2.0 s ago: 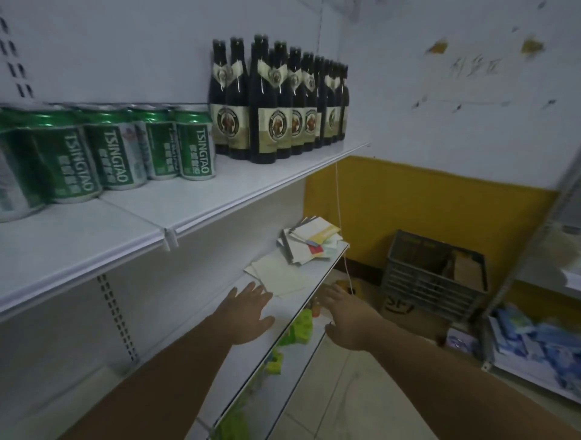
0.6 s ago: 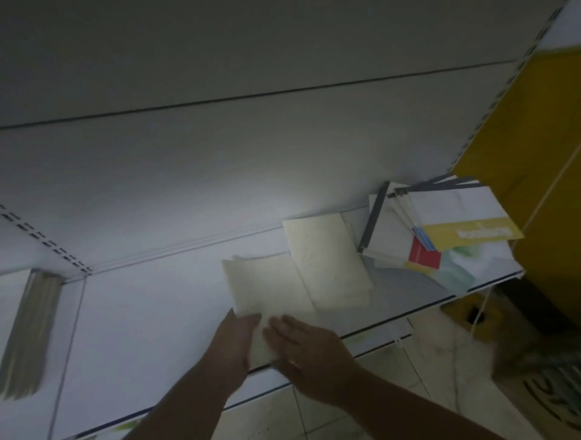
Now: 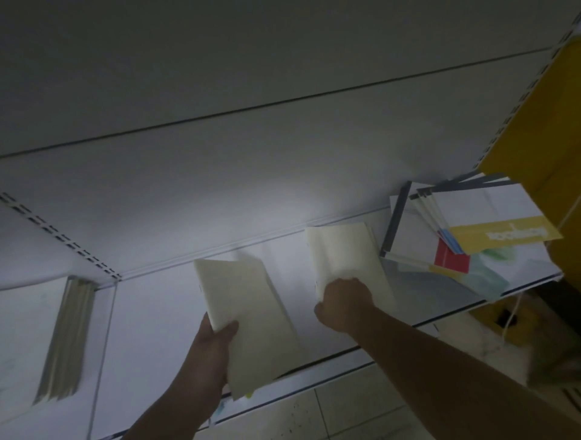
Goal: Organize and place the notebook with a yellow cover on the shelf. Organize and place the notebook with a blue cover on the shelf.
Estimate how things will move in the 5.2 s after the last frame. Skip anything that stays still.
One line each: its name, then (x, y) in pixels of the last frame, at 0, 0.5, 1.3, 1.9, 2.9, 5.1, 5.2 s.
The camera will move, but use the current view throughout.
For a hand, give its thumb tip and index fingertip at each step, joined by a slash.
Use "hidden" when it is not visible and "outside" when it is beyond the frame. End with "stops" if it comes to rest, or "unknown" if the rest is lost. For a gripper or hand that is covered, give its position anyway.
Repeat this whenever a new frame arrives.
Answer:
stack of cream notebooks: (251, 322) (266, 312) (139, 369) outside outside hidden hidden
left hand: (238, 325)/(242, 306) (250, 318)/(254, 302) (149, 392)/(154, 366) unknown
right hand: (321, 299)/(338, 287) (305, 302)/(316, 295) outside outside outside outside outside

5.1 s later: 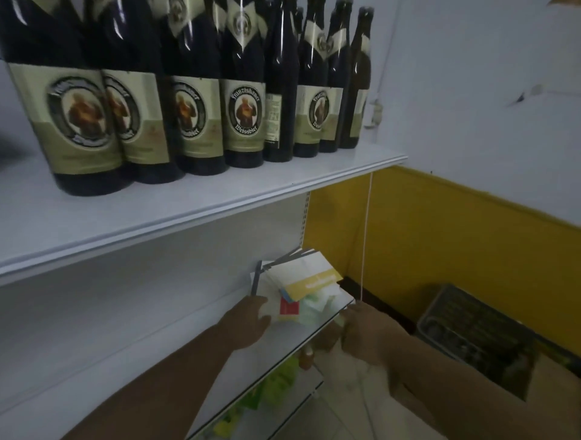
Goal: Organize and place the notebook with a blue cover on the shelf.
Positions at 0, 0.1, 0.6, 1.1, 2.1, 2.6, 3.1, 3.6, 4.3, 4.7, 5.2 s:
yellow-striped notebooks: (304, 276) (304, 276) (310, 267) (302, 268) (249, 297) (265, 288) (243, 301) (248, 310) (196, 385) outside hidden
left hand: (270, 315)/(264, 296) (274, 305)/(271, 290) (282, 305)/(276, 302) (269, 296)/(273, 293) (249, 311)/(242, 298) (257, 301)/(253, 298) (228, 314)/(230, 306) (233, 321)/(230, 313) (198, 409)/(179, 404) outside unknown
right hand: (342, 337)/(341, 315) (340, 318)/(336, 297) (297, 287)/(301, 264) (294, 295)/(284, 289) (293, 282)/(284, 277) (290, 307)/(278, 315) (283, 295)/(285, 276) (293, 293)/(276, 285) (205, 360)/(202, 371) outside unknown

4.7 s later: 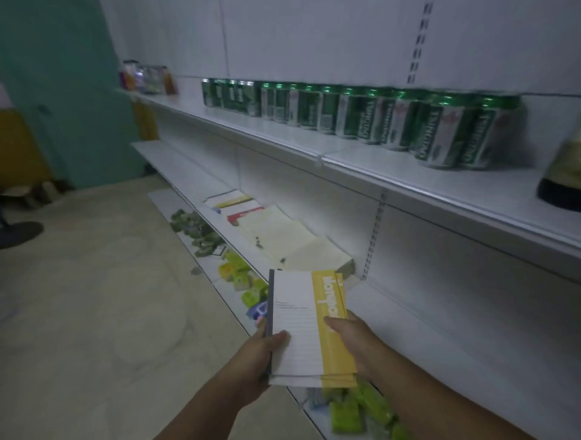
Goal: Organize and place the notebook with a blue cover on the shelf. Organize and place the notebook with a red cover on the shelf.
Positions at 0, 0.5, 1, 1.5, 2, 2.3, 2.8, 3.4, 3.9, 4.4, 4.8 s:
yellow-striped notebooks: (309, 327) (226, 246) (195, 213) (177, 204) (202, 196) (216, 191) (216, 191) hidden hidden hidden hidden
left hand: (288, 331)/(291, 316) (202, 259)/(209, 256) (178, 219)/(182, 221) (162, 204)/(165, 207) (187, 195)/(189, 197) (204, 191)/(206, 194) (213, 182)/(217, 186) (225, 186)/(246, 185) (257, 238)/(287, 240) (399, 375)/(448, 386) outside
right hand: (324, 315)/(322, 312) (239, 242)/(241, 239) (208, 210)/(207, 208) (186, 202)/(189, 204) (210, 197)/(212, 197) (222, 195)/(221, 194) (217, 194)/(226, 195) (205, 215)/(225, 206) (235, 278)/(267, 272) (355, 435)/outside outside

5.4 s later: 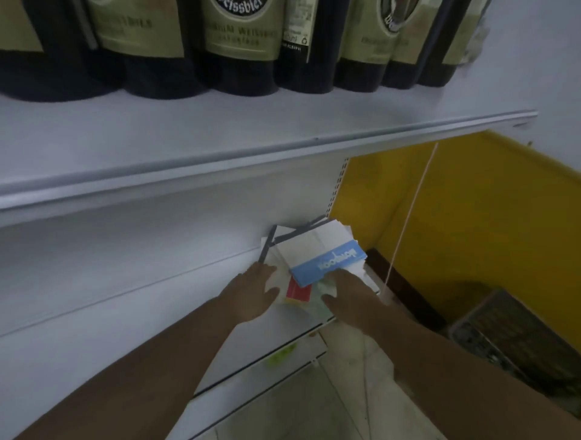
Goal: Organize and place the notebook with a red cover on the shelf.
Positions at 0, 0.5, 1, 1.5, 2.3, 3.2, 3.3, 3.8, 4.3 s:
blue-striped notebooks: (320, 252) (316, 251) (276, 294) (244, 291) (224, 305) (217, 318) (218, 318) (223, 300) (73, 431)
left hand: (278, 285)/(273, 261) (273, 289)/(267, 275) (273, 298)/(279, 296) (236, 306)/(234, 289) (223, 320)/(214, 301) (218, 323)/(210, 312) (220, 323)/(212, 312) (208, 298)/(226, 298) outside
right hand: (322, 291)/(327, 268) (292, 286)/(302, 254) (312, 326)/(290, 323) (289, 275)/(295, 248) (298, 276)/(288, 263) (286, 291)/(288, 270) (288, 288)/(286, 275) (283, 322)/(260, 327) outside

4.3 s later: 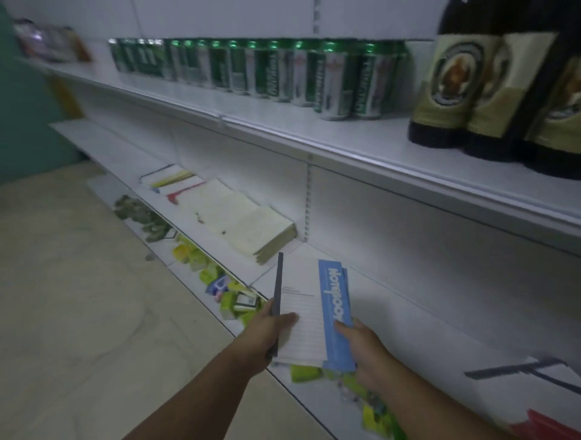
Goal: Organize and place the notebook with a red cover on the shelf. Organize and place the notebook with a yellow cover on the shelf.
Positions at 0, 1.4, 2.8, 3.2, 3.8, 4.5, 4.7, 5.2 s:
blue-striped notebooks: (313, 311) (153, 224) (210, 219) (210, 219) hidden hidden hidden hidden
left hand: (297, 318)/(295, 302) (98, 192)/(103, 194) (157, 167)/(167, 165) (154, 150)/(173, 146) (127, 201)/(160, 194) (326, 317)/(368, 317) (383, 352)/(424, 346) (442, 370)/(461, 341)
right hand: (331, 323)/(328, 318) (128, 194)/(128, 193) (163, 179)/(174, 177) (148, 168)/(166, 158) (109, 242)/(139, 227) (288, 387)/(339, 382) outside outside

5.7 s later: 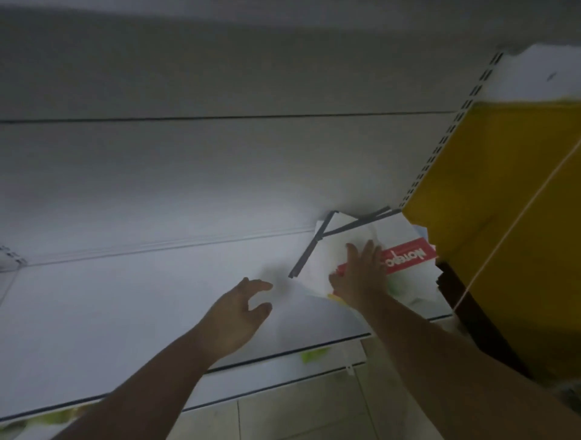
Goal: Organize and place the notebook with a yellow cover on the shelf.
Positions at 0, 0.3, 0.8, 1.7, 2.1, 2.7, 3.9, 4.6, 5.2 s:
red-striped notebooks: (381, 247) (345, 251) (283, 270) (277, 290) (250, 309) (258, 293) hidden hidden outside
left hand: (268, 300)/(273, 280) (282, 279)/(291, 275) (277, 288)/(281, 272) (269, 293)/(269, 289) (239, 315)/(239, 299) (221, 290)/(247, 292) unknown
right hand: (335, 273)/(349, 244) (336, 286)/(330, 257) (321, 289)/(309, 271) (317, 339)/(299, 335) (329, 297)/(327, 270) (272, 343)/(258, 323) unknown

